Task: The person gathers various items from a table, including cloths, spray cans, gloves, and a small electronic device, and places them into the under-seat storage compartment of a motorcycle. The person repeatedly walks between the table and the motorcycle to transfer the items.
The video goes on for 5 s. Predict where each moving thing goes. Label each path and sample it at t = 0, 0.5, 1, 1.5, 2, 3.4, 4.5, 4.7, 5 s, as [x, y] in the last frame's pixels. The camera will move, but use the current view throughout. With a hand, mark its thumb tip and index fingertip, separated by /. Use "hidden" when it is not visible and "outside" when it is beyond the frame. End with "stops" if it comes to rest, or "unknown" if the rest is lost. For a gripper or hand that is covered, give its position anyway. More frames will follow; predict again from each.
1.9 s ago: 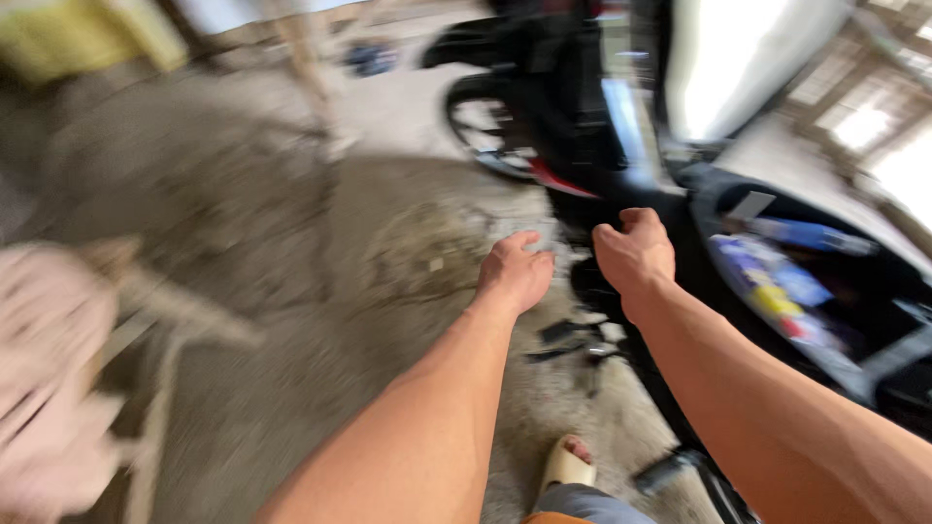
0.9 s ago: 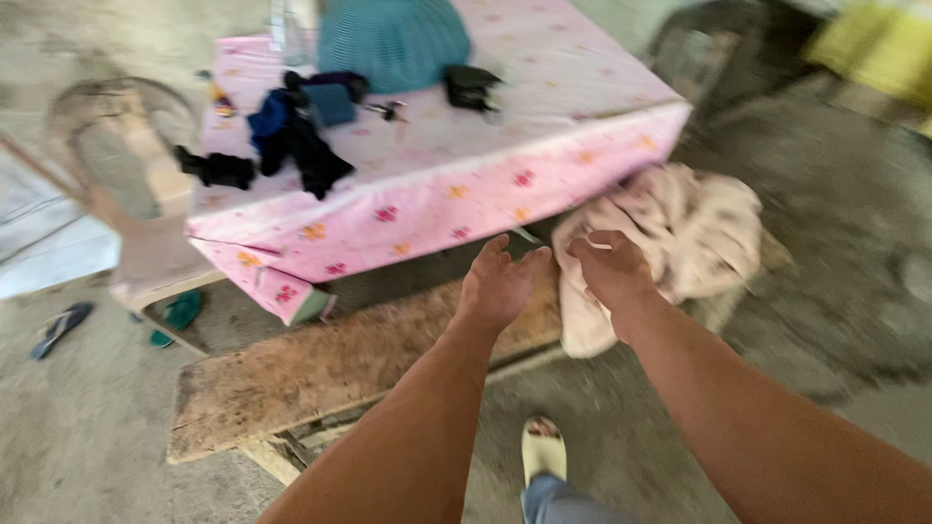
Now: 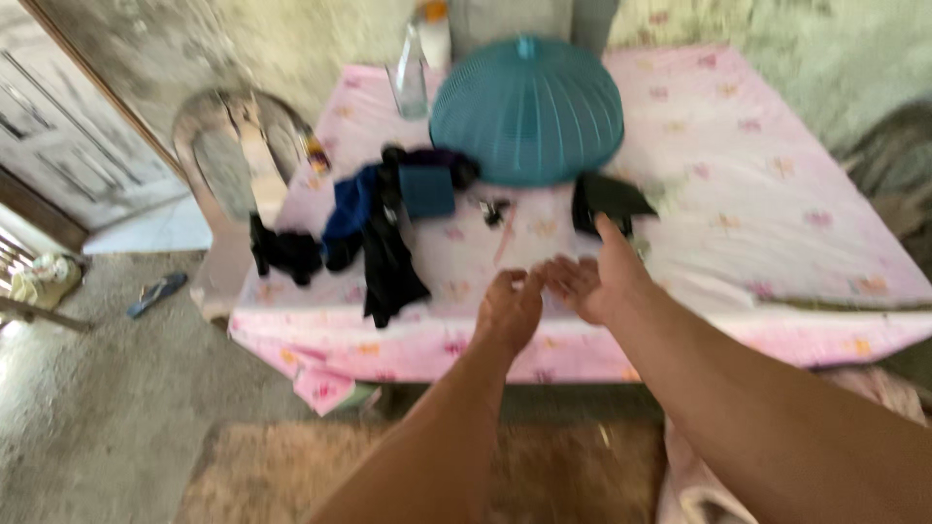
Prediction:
black leather wallet: [609, 204] [608, 199] [502, 208] [517, 233] [514, 254] [612, 356] [573, 400] [584, 356] [560, 273]
small chrome socket: [638, 249] [638, 249] [638, 249] [625, 242] [599, 276] [599, 276] [597, 423] [610, 369] [651, 268]
left hand: [540, 268]/[524, 273] [497, 195]/[504, 221] [501, 173]/[483, 177] [510, 177]/[520, 204] [523, 203]/[527, 227] [650, 329]/[629, 315] [598, 363]/[583, 369] [608, 310]/[604, 330] [566, 221]/[566, 247]
right hand: [602, 217]/[579, 257] [599, 198]/[577, 209] [526, 217]/[517, 234] [610, 242]/[663, 235] [628, 217]/[667, 239] [649, 456]/[662, 435] [596, 444]/[590, 455] [605, 393]/[598, 414] [658, 248]/[667, 236]

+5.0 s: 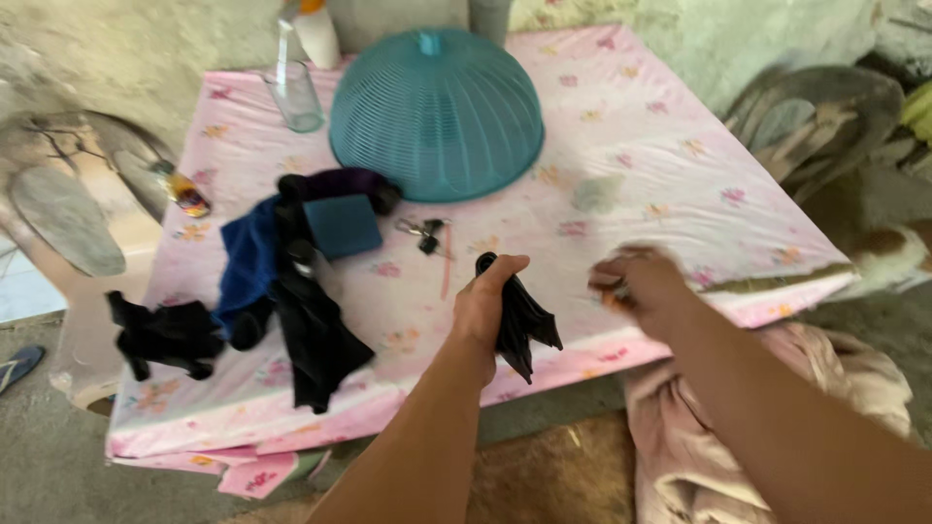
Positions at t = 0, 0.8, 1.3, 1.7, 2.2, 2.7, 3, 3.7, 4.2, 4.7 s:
black leather wallet: [520, 317] [460, 337] [544, 389] outside hidden hidden hidden hidden hidden hidden
small chrome socket: [615, 295] [580, 226] [697, 382] hidden hidden hidden hidden hidden hidden hidden
small translucent plastic bag: [596, 192] [591, 185] [662, 297] outside hidden hidden hidden hidden hidden hidden
left hand: [518, 259]/[520, 282] [452, 281]/[455, 290] [553, 315]/[574, 334] outside unknown
right hand: [606, 259]/[611, 244] [575, 202]/[591, 195] [700, 331]/[704, 305] outside unknown

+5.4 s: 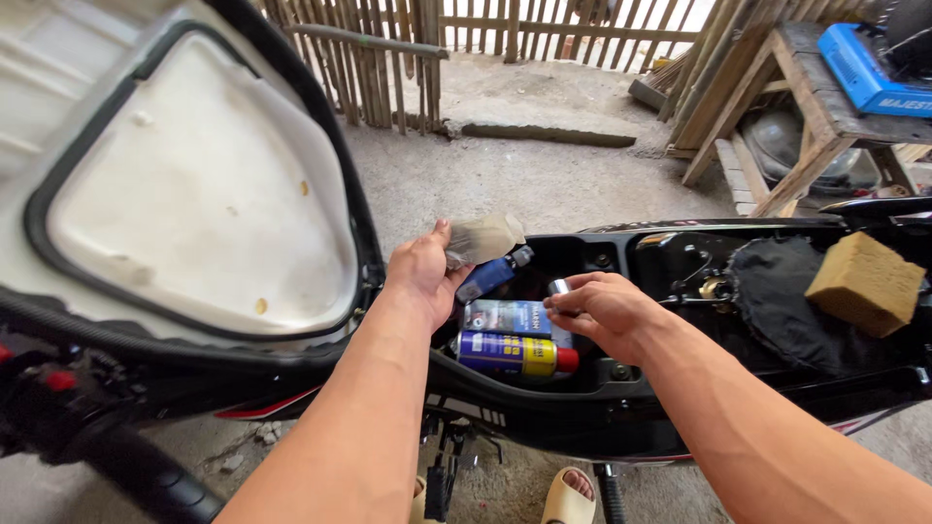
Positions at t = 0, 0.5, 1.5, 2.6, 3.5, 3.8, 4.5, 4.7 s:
small translucent plastic bag: [481, 240] [444, 282] [502, 229] [538, 219] [531, 228] [498, 330] [501, 334] [501, 323]
left hand: [438, 219]/[454, 227] [404, 275]/[413, 275] [467, 211]/[471, 213] [511, 195]/[505, 202] [535, 194]/[542, 205] [492, 285]/[496, 299] [494, 303]/[495, 304] [496, 278]/[501, 285]
right hand: [555, 296]/[549, 289] [542, 301]/[549, 305] [570, 245]/[558, 244] [562, 225]/[549, 215] [557, 196]/[544, 198] [573, 291]/[569, 296] [554, 309]/[555, 280] [560, 268]/[569, 253]

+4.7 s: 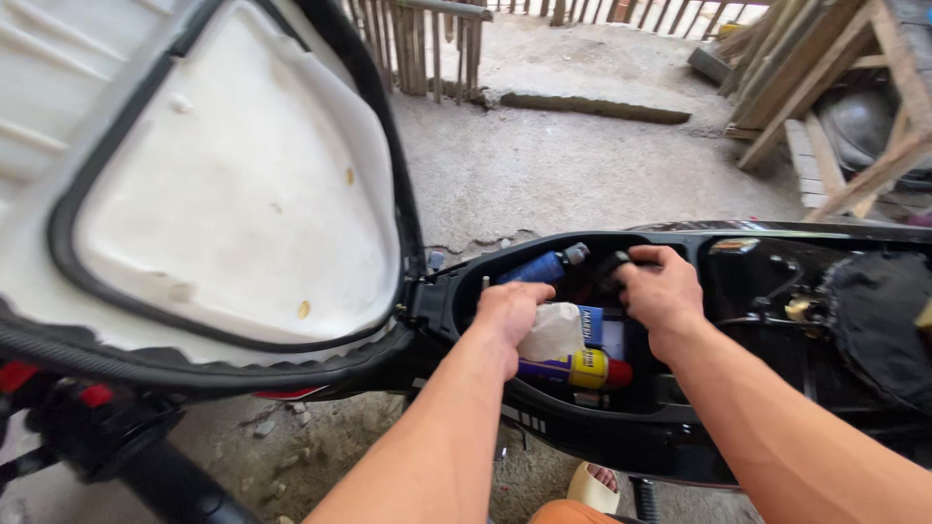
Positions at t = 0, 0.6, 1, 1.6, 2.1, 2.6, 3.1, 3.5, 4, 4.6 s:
small translucent plastic bag: [550, 332] [650, 309] [614, 315] [598, 288] [596, 281] [598, 266] [593, 282] [595, 281] [587, 271] [596, 271]
small black clip-on electronic device: [613, 271] [686, 234] [643, 215] [614, 205] [613, 203] [619, 190] [625, 199] [628, 201] [631, 208] [615, 216]
left hand: [548, 283]/[551, 290] [716, 268]/[682, 207] [660, 201]/[636, 212] [593, 170]/[589, 209] [580, 162]/[591, 209] [575, 152]/[586, 183] [602, 170]/[590, 196] [602, 176]/[595, 205] [577, 172]/[590, 197] [602, 173]/[599, 177]
right hand: [618, 274]/[628, 257] [699, 232]/[681, 236] [674, 213]/[667, 232] [672, 186]/[635, 201] [677, 179]/[652, 204] [685, 167]/[664, 186] [664, 175]/[641, 201] [676, 177]/[651, 202] [680, 189]/[663, 209] [659, 201]/[646, 219]

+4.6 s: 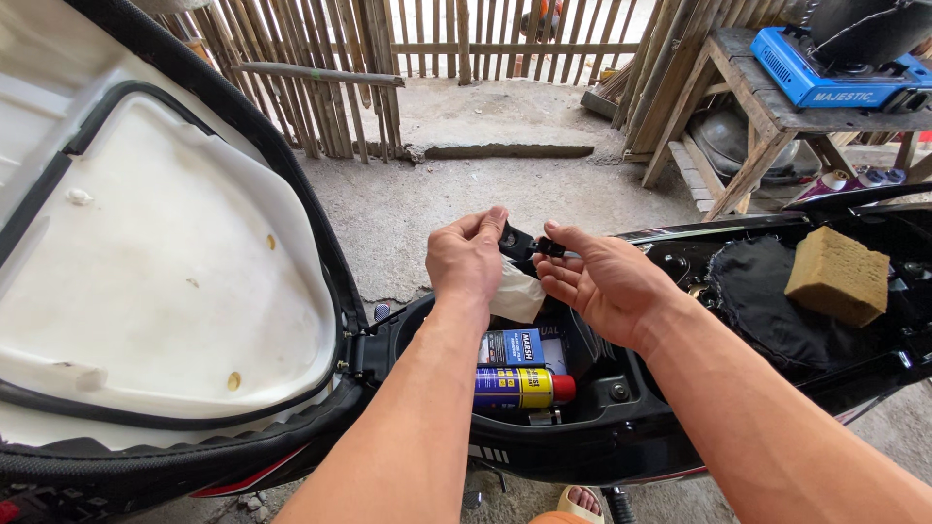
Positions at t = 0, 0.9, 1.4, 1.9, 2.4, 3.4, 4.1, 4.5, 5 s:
small translucent plastic bag: [517, 294] [537, 291] [533, 277] [535, 292] [535, 293] [530, 289] [537, 278] [540, 283] [537, 289]
small black clip-on electronic device: [523, 243] [531, 226] [532, 223] [538, 224] [542, 223] [548, 219] [557, 212] [560, 217] [557, 221]
left hand: [503, 208]/[504, 212] [509, 207]/[504, 217] [507, 198]/[523, 216] [517, 205]/[530, 211] [517, 206]/[521, 218] [521, 196]/[550, 194] [535, 182]/[561, 191] [540, 186]/[567, 191] [537, 192]/[563, 199]
right hand: [554, 225]/[549, 242] [557, 210]/[548, 221] [565, 213]/[552, 221] [573, 225]/[562, 231] [563, 236]/[560, 228] [562, 226]/[545, 236] [570, 227]/[547, 226] [570, 230]/[551, 229] [569, 236]/[550, 235]

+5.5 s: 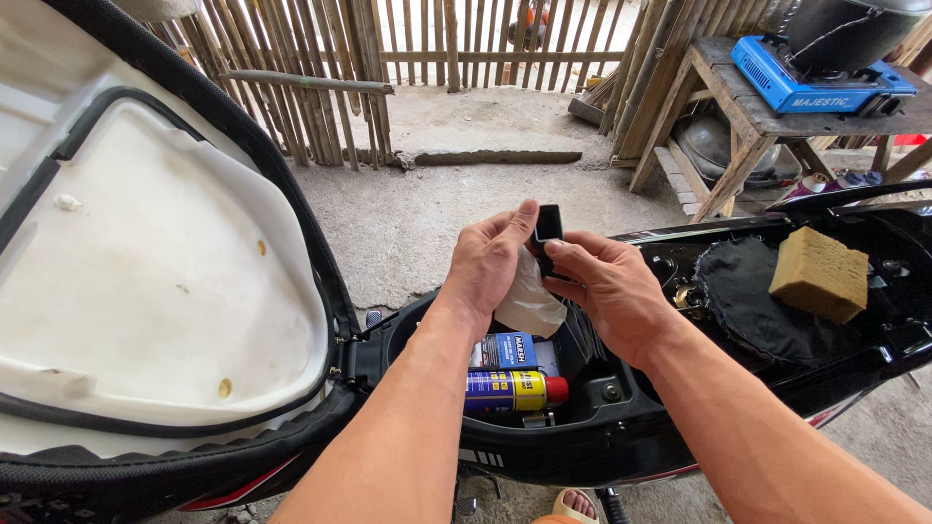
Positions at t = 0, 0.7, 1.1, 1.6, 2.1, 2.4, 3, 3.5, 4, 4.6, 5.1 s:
small translucent plastic bag: [530, 300] [515, 302] [512, 312] [478, 259] [499, 272] [528, 275] [546, 283] [548, 273] [517, 280] [516, 319] [527, 333]
small black clip-on electronic device: [549, 229] [524, 235] [535, 248] [546, 257] [544, 274] [547, 269] [562, 276] hidden hidden hidden hidden
left hand: [528, 205]/[546, 220] [501, 218]/[525, 243] [503, 233]/[532, 258] [436, 211]/[456, 219] [457, 222]/[479, 233] [512, 236]/[494, 254] [543, 265]/[536, 273] [560, 269]/[551, 246] [509, 284]/[518, 279] [515, 311]/[521, 313] [507, 317]/[514, 316]
right hand: [557, 244]/[539, 241] [549, 264]/[541, 238] [541, 275]/[534, 232] [558, 270]/[547, 253] [553, 273]/[546, 261] [560, 274]/[557, 262] [563, 294]/[572, 269] [563, 254]/[562, 243] [529, 304]/[523, 274] [555, 312]/[535, 317] [540, 331]/[530, 324]

